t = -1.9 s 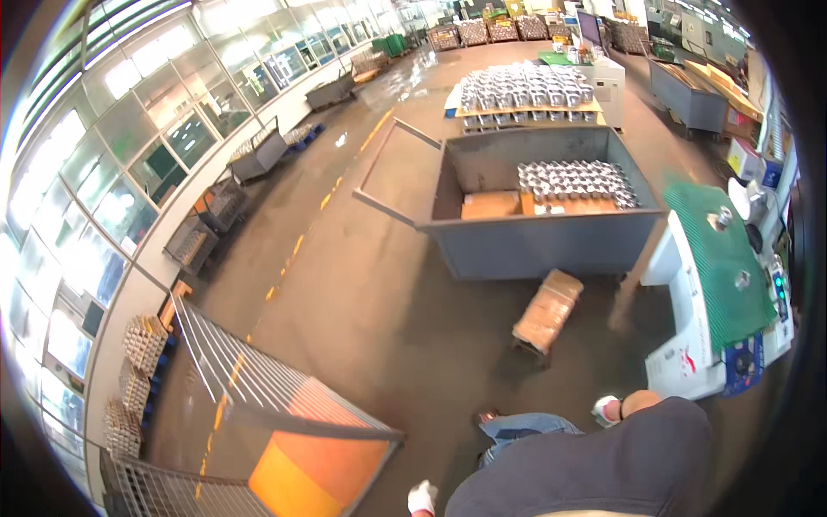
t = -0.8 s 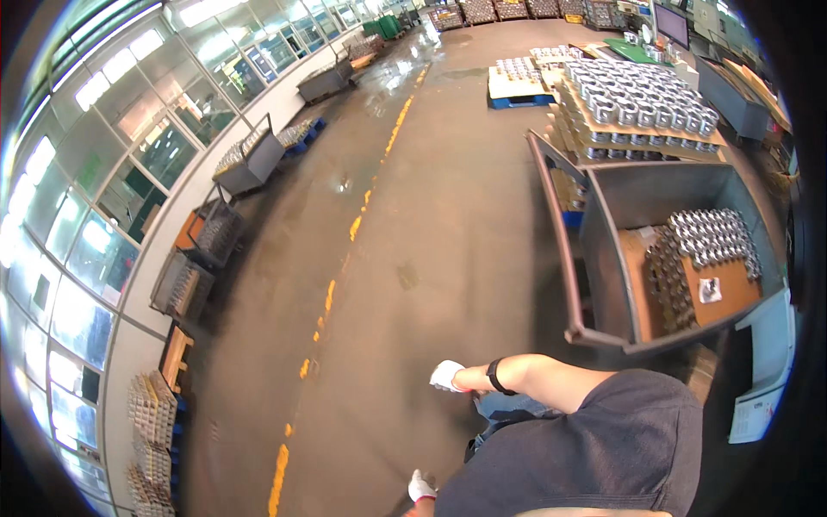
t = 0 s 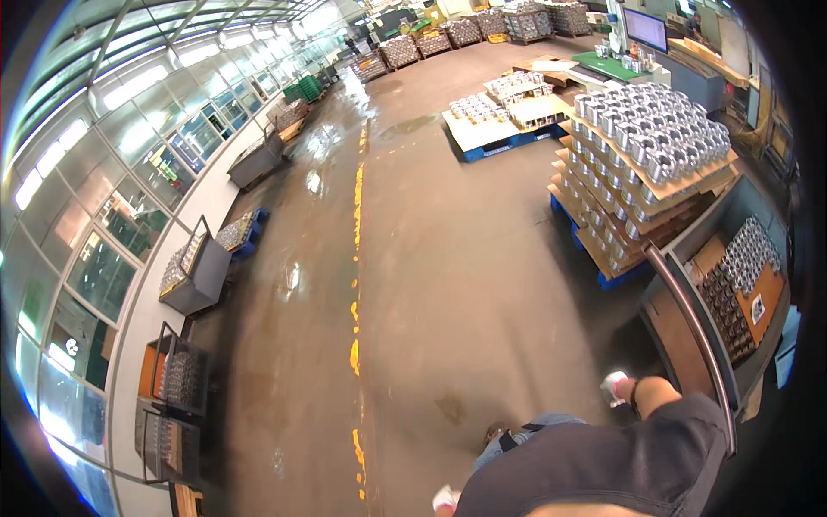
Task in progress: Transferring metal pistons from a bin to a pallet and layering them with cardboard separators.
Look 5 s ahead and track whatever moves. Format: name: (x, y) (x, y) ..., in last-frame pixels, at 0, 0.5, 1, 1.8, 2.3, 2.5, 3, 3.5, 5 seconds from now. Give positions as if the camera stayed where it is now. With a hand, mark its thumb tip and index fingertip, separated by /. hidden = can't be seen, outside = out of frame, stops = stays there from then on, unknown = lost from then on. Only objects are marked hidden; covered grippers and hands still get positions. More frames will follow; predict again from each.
single metal piston: hidden hidden (476, 97) (476, 97) (476, 97) (476, 97) (476, 97) (476, 97) (458, 105)
left hand: (452, 478)/(460, 484) (430, 318)/(431, 323) (442, 302)/(441, 308) (439, 171)/(439, 179) (422, 178)/(427, 183) (409, 156)/(413, 162) (406, 122)/(405, 128) (397, 120)/(397, 125) (459, 110)/(462, 114)
right hand: (613, 402)/(612, 397) (593, 378)/(596, 378) (516, 188)/(520, 190) (535, 188)/(536, 189) (486, 128)/(487, 130) (480, 131)/(480, 132) (465, 128)/(468, 131) (442, 94)/(442, 96) (463, 119)/(467, 121)

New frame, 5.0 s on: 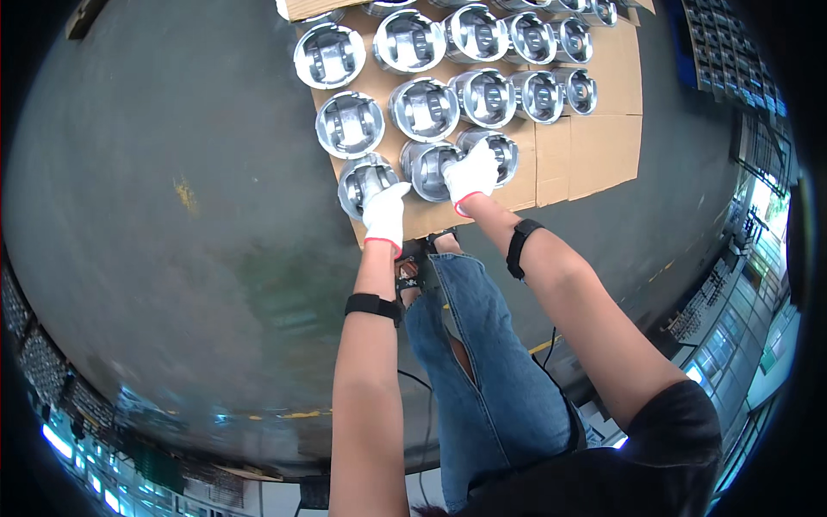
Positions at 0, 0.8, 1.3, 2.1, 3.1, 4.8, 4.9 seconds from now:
single metal piston: (368, 186) (348, 430) (494, 345) (647, 305) (765, 104) hidden hidden
pair of metal pistons: (459, 164) (605, 397) (597, 416) (728, 304) hidden hidden hidden
left hand: (406, 177)/(377, 161) (366, 408)/(356, 403) (514, 340)/(494, 323) (661, 265)/(638, 271) (758, 83)/(749, 84) unknown
right hand: (451, 160)/(481, 143) (594, 383)/(597, 376) (594, 411)/(593, 408) (704, 312)/(702, 310) unknown

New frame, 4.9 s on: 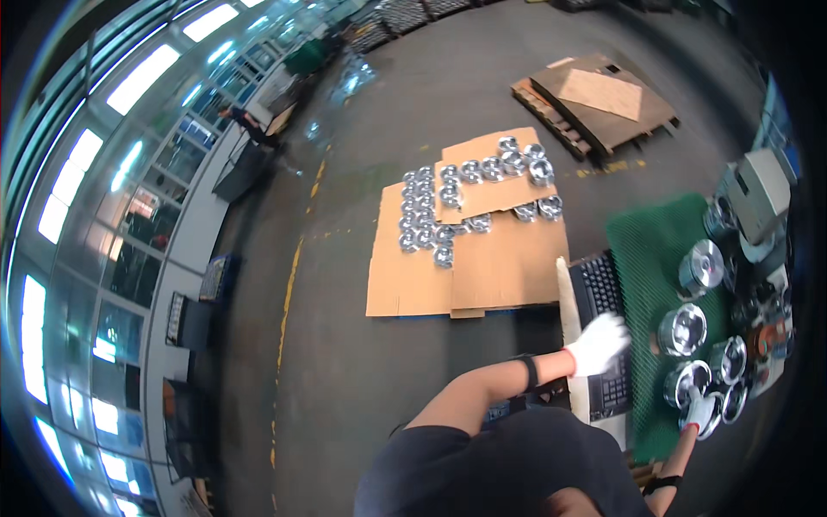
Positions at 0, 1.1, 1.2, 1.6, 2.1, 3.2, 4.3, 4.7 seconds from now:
left hand: (612, 357)/(623, 342) (413, 439)/(420, 442) (408, 443)/(414, 447) (309, 365)/(313, 368) (305, 380)/(308, 386) (284, 264)/(286, 268) (348, 142)/(346, 146) (380, 117)/(379, 121)
right hand: (695, 390)/(708, 391) (445, 340)/(461, 332) (446, 336)/(461, 330) (392, 320)/(403, 317) (344, 292)/(354, 291) (327, 232)/(334, 238) (369, 178)/(366, 184) (397, 147)/(397, 156)

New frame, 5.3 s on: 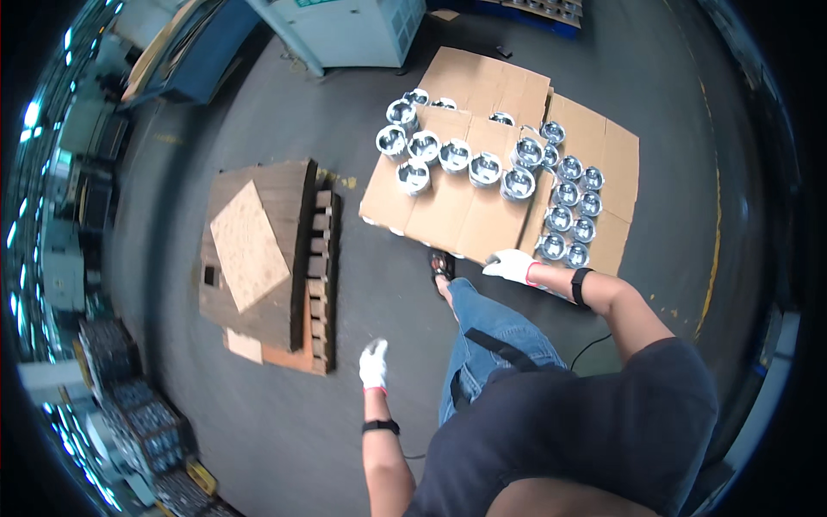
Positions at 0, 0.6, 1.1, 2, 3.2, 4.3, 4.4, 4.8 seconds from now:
bunch of three metal pistons: (430, 159) (430, 159) (431, 168) (422, 219) (433, 459) (656, 420) (661, 414) (727, 306)
pair of metal pistons: (397, 127) (397, 127) (397, 127) (389, 138) (405, 296) (560, 344) (563, 342) (651, 268)
left hand: (382, 345)/(378, 342) (345, 303)/(345, 304) (368, 177)/(368, 166) (394, 139)/(397, 127) (400, 313)/(405, 295) (568, 347)/(557, 340) (571, 346)/(560, 340) (657, 275)/(641, 269)
right hand: (485, 272)/(489, 265) (412, 177)/(426, 156) (426, 178)/(432, 165) (417, 224)/(418, 221) (438, 464)/(441, 457) (663, 412)/(656, 416) (667, 405)/(661, 411) (724, 311)/(729, 300)

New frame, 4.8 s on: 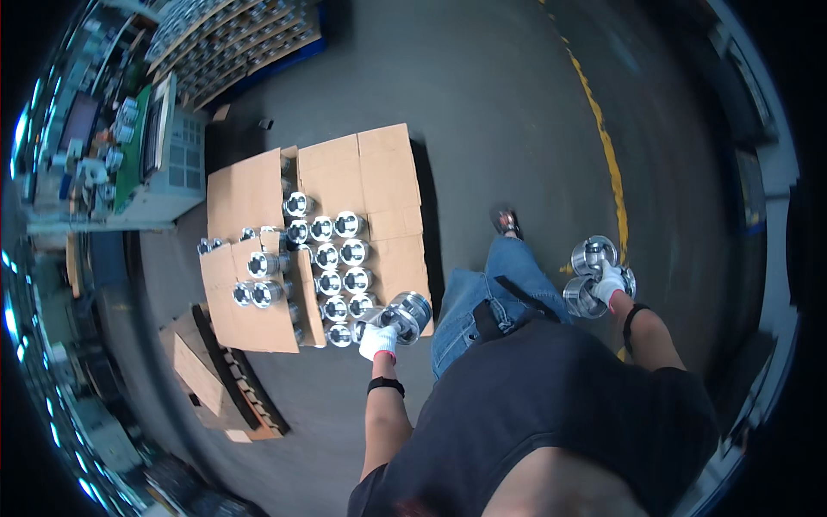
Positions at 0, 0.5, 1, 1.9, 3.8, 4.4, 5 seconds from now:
bunch of three metal pistons: (597, 277) (511, 97) (379, 124) (341, 160) hidden hidden hidden
pair of metal pistons: (393, 321) (433, 296) (422, 247) (357, 190) hidden hidden hidden
left hand: (399, 327)/(381, 326) (434, 295)/(408, 298) (410, 259)/(406, 264) (392, 170)/(385, 182) (602, 248)/(596, 245) (610, 219)/(606, 214) (694, 297)/(705, 289)
right hand: (590, 288)/(603, 261) (516, 106)/(504, 98) (375, 129)/(378, 124) (362, 131)/(352, 145) (416, 350)/(421, 350) (601, 342)/(595, 347) (530, 342)/(520, 339)

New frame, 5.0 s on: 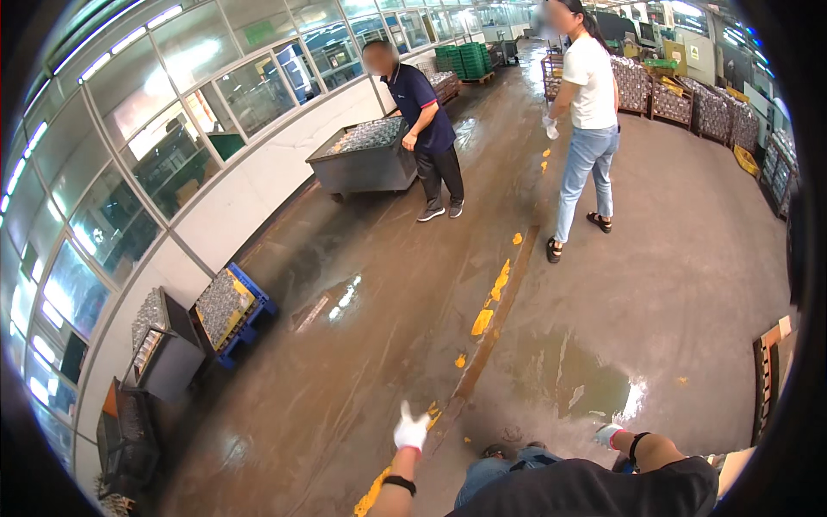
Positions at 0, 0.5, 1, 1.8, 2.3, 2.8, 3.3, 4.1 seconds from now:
left hand: (428, 416)/(401, 401) (445, 268)/(411, 223) (474, 246)/(439, 206) (423, 167)/(403, 147) (443, 136)/(429, 124) (470, 112)/(451, 97) (498, 103)/(479, 94) (573, 151)/(567, 146)
right hand: (589, 439)/(591, 440) (598, 391)/(599, 382) (576, 359)/(577, 346) (569, 318)/(574, 312) (579, 252)/(580, 252) (572, 189)/(572, 190) (617, 190)/(618, 193) (632, 189)/(630, 188)

